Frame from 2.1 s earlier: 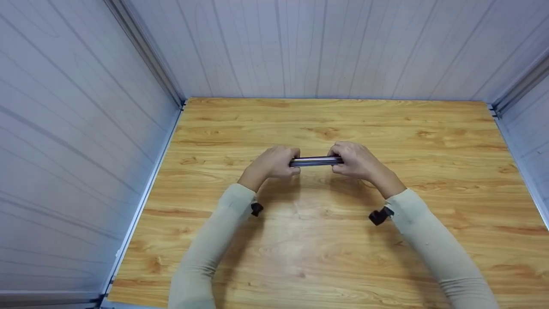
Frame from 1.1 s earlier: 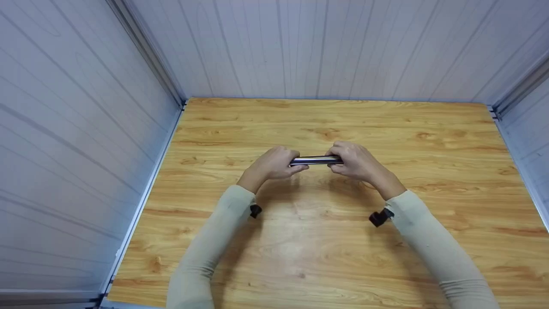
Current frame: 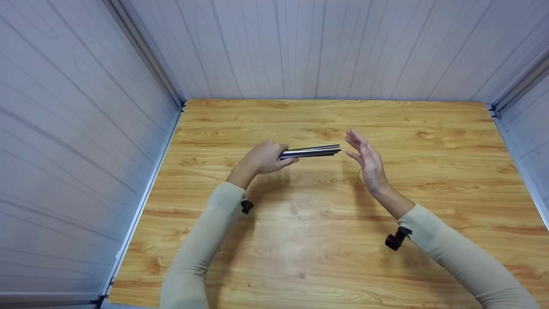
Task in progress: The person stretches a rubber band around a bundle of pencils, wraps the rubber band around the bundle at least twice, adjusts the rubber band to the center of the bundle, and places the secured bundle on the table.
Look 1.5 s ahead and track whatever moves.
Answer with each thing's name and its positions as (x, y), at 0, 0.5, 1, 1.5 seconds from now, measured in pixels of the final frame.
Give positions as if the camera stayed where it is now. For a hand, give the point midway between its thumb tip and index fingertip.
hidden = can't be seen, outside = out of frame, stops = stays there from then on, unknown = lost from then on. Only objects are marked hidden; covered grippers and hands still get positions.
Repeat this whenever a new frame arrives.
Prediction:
right hand: (354, 133) (342, 144) (338, 148) (350, 148)

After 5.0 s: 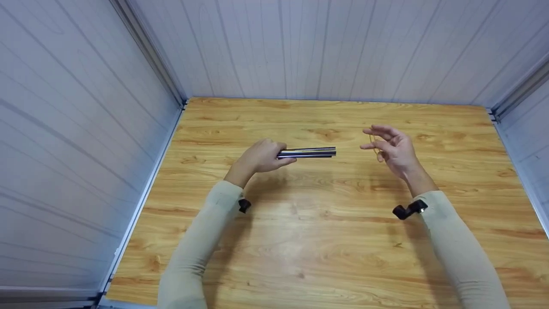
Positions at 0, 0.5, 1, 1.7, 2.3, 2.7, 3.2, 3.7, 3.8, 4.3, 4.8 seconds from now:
bundle of striped pencils: (304, 153) (301, 148) (310, 145) (325, 149) (320, 157) (314, 146) (316, 132) (309, 120) (310, 120) (315, 128) (324, 146)
yellow rubber band: (376, 146) (369, 144) (362, 144) (345, 145) (338, 146) (332, 147) (327, 140) (335, 135) (338, 135) (346, 136) (345, 139)
left hand: (285, 158) (284, 154) (290, 150) (301, 153) (299, 162) (297, 155) (303, 147) (298, 140) (298, 140) (298, 142) (301, 151)
right hand: (370, 133) (358, 145) (348, 145) (329, 145) (327, 141) (321, 156) (312, 151) (332, 139) (338, 135) (344, 130) (333, 134)

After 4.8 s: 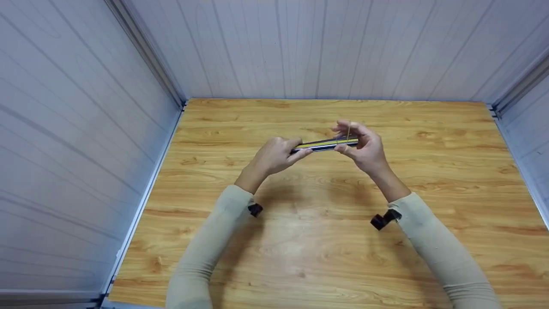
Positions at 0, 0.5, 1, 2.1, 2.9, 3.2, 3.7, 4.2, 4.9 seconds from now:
bundle of striped pencils: (323, 145) (322, 159) (317, 154) (308, 120) (313, 135) (320, 144) (319, 146) stops
yellow rubber band: (343, 137) (338, 152) (333, 154) (332, 140) (348, 140) (347, 143) (337, 144) (334, 146) (335, 149)
left hand: (300, 151) (301, 162) (299, 160) (291, 136) (295, 143) (297, 150) stops
right hand: (332, 132) (330, 138) (324, 155) (330, 151) (348, 134) (337, 137) (333, 142) (335, 145) (335, 148)

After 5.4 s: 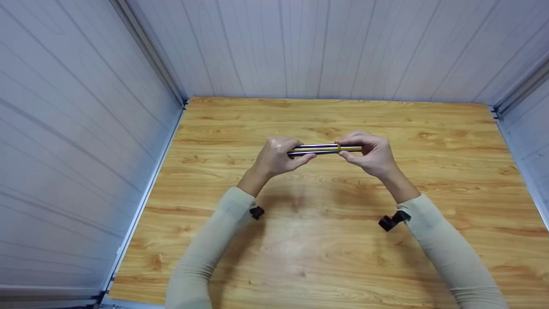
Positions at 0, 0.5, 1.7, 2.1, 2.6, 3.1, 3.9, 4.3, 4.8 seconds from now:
bundle of striped pencils: (325, 149) (330, 148) (331, 152) (328, 148) (331, 152) (327, 149) (331, 153) (333, 157) (330, 154)

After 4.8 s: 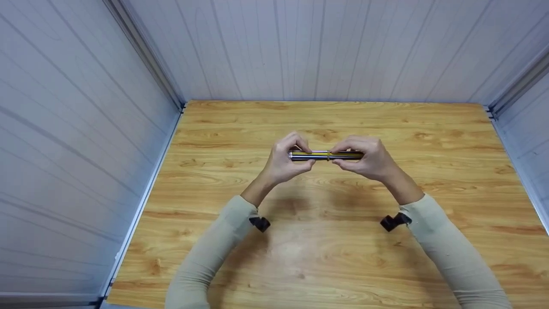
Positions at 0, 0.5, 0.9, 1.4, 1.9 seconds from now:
right hand: (331, 155) (323, 156) (329, 155) (338, 147) (335, 144)

